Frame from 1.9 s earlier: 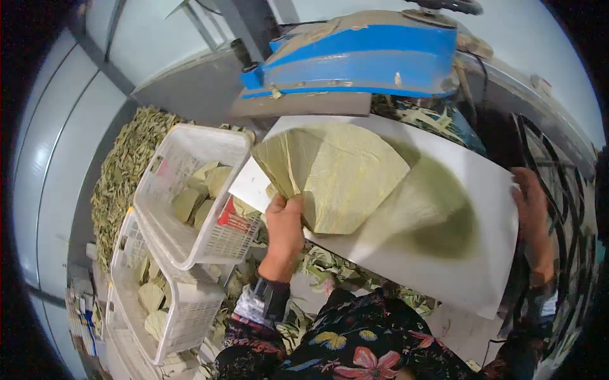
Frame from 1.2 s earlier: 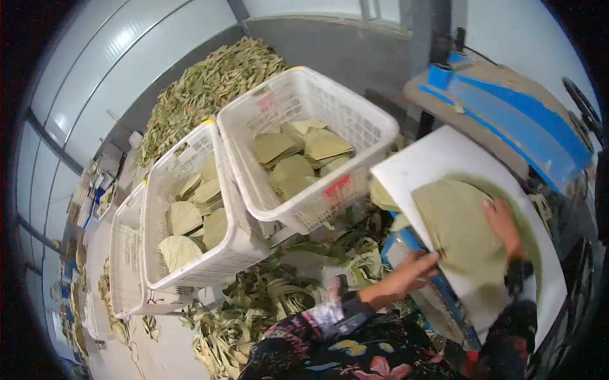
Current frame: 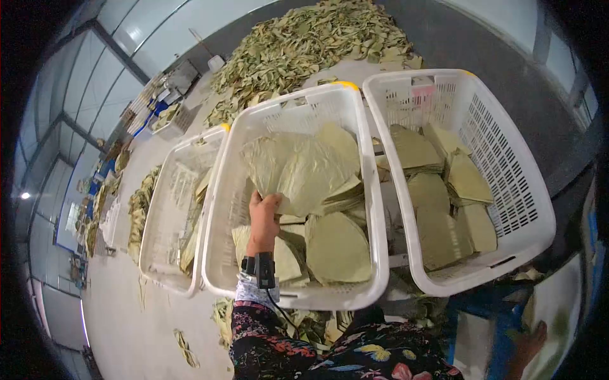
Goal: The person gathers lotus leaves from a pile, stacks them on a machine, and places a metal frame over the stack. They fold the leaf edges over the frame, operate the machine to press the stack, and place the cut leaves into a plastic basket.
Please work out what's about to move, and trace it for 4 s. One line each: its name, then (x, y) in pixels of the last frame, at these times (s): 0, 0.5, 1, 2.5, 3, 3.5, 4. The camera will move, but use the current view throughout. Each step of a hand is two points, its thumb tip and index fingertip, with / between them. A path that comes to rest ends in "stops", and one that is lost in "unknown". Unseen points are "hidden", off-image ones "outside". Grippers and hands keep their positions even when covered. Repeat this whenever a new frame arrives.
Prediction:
small fan-shaped cut leaf stack: (297, 173) (315, 127) hidden hidden hidden hidden hidden
left hand: (278, 196)/(273, 185) (297, 144)/(294, 142) (455, 259)/(464, 244) unknown
right hand: (530, 335)/(543, 323) (532, 337)/(545, 328) (460, 362)/(483, 352) outside unknown

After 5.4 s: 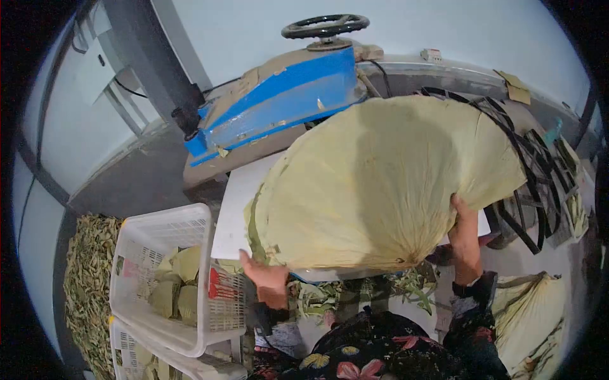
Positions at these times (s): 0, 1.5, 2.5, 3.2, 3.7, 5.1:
large stack of folded lotus leaves: (381, 185) (372, 166) (345, 210) (342, 189) (358, 186) (312, 192)
black fan-shaped metal cutting frame: (521, 185) (521, 185) (521, 185) (521, 185) (497, 178) (356, 187)
left hand: (242, 248)/(258, 226) (279, 222)/(268, 208) (262, 226)/(262, 218) (345, 253)/(342, 225) (346, 242)/(343, 221) (343, 253)/(339, 223)
right hand: (456, 196)/(458, 180) (443, 181)/(437, 163) (400, 223)/(403, 215) (385, 210)/(394, 198) (525, 175)/(533, 171) (399, 175)/(400, 171)

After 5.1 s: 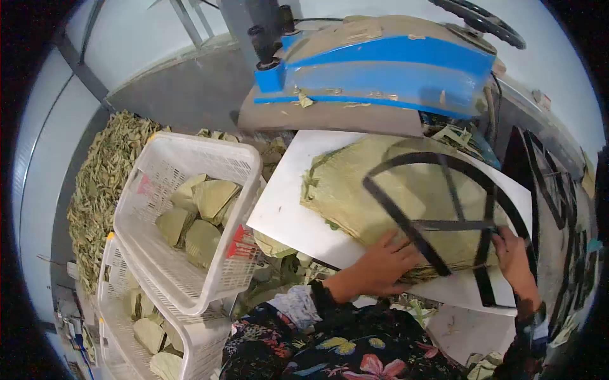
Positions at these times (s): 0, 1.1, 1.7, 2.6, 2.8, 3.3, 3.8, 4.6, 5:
large stack of folded lotus leaves: (400, 199) (432, 214) (435, 213) (412, 206) (412, 206) (404, 208) stops
black fan-shaped metal cutting frame: (447, 218) (426, 195) (416, 196) (420, 192) stops
left hand: (405, 287)/(417, 255) (406, 285)/(422, 257) (403, 284)/(423, 258) (381, 284)/(395, 260) (372, 294)/(383, 279) (382, 299)/(388, 287) (384, 279)/(390, 267) (384, 271)/(392, 268) (391, 257)/(399, 264)
right hand: (497, 238)/(498, 231) (449, 203)/(449, 198) (439, 203)/(442, 197) (417, 258)/(424, 237) (406, 269)/(412, 252) (403, 272)/(410, 259) (413, 251)/(420, 245) stops

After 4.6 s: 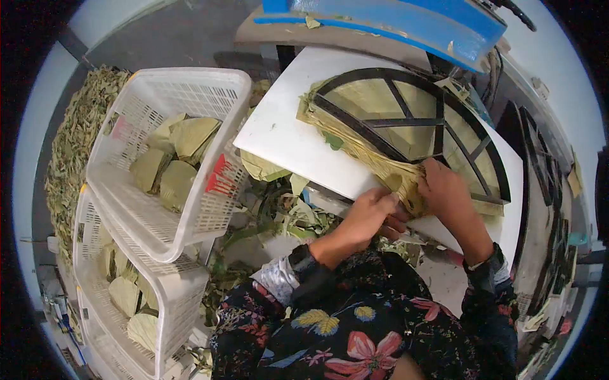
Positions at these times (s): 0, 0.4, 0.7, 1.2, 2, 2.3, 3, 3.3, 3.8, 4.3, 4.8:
large stack of folded lotus leaves: (409, 141) (410, 138) (409, 136) (428, 145) (453, 161) (459, 163) (469, 163) stops
left hand: (394, 196)/(398, 197) (400, 183)/(406, 193) (404, 185)/(408, 193) (406, 204)/(400, 205) (462, 200)/(461, 195) (465, 200)/(463, 195) (466, 206)/(467, 194) (469, 201)/(466, 192) (459, 203)/(462, 191) (459, 201)/(464, 190) (462, 192)/(468, 184)
right hand: (423, 178)/(428, 171) (422, 175)/(427, 170) (417, 177)/(422, 173) (414, 199)/(419, 187) (457, 241)/(471, 231) (460, 234)/(478, 218) (465, 231)/(474, 214) (462, 230)/(473, 214) (463, 233)/(472, 220) stops

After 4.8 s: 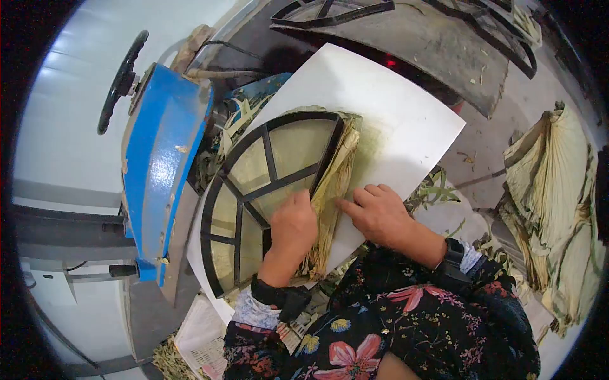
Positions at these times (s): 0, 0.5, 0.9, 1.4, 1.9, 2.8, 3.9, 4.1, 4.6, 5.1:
large stack of folded lotus leaves: (276, 195) (274, 194) (277, 197) (263, 220) (262, 222) (265, 225) (324, 164) stops
blue press swing arm with handwheel: (160, 163) (160, 163) (160, 163) (160, 163) (160, 163) (169, 174) (187, 191) (184, 170) hidden hidden
left hand: (310, 206)/(305, 193) (325, 215)/(307, 197) (314, 213)/(308, 197) (312, 282)/(288, 252) (298, 292)/(283, 273) (109, 262)/(110, 259) (127, 306)/(129, 295) (129, 310)/(132, 295) unknown
right hand: (358, 217)/(346, 204) (357, 218)/(346, 203) (356, 218)/(348, 206) (325, 257)/(302, 244) (308, 292)/(279, 269) (314, 283)/(293, 273) (153, 332)/(156, 314) (155, 321)/(159, 312) unknown

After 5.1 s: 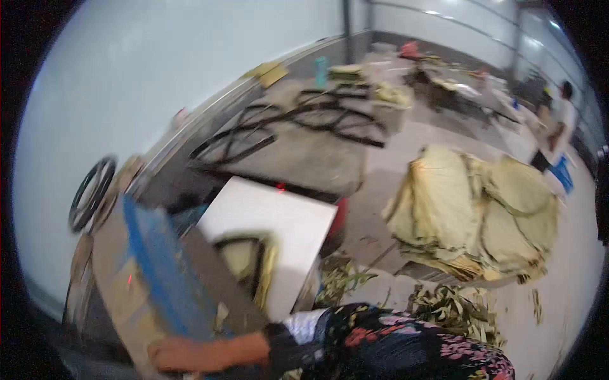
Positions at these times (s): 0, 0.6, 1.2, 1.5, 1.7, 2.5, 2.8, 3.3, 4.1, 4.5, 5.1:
large stack of folded lotus leaves: (245, 261) (245, 261) (245, 261) (245, 261) (245, 261) (245, 261) (245, 261) (204, 326) (203, 319) stops
black fan-shaped metal cutting frame: (243, 258) (243, 258) (243, 258) (243, 258) (243, 258) (243, 258) (243, 258) (199, 315) (183, 333) (192, 321) (192, 325)
blue press swing arm with handwheel: hidden (162, 287) (178, 279) (187, 268) (193, 264) (151, 315) (130, 320) (105, 300) stops
bunch of leaf edge trimmings: hidden hidden hidden hidden hidden hidden hidden (248, 343) outside hidden hidden

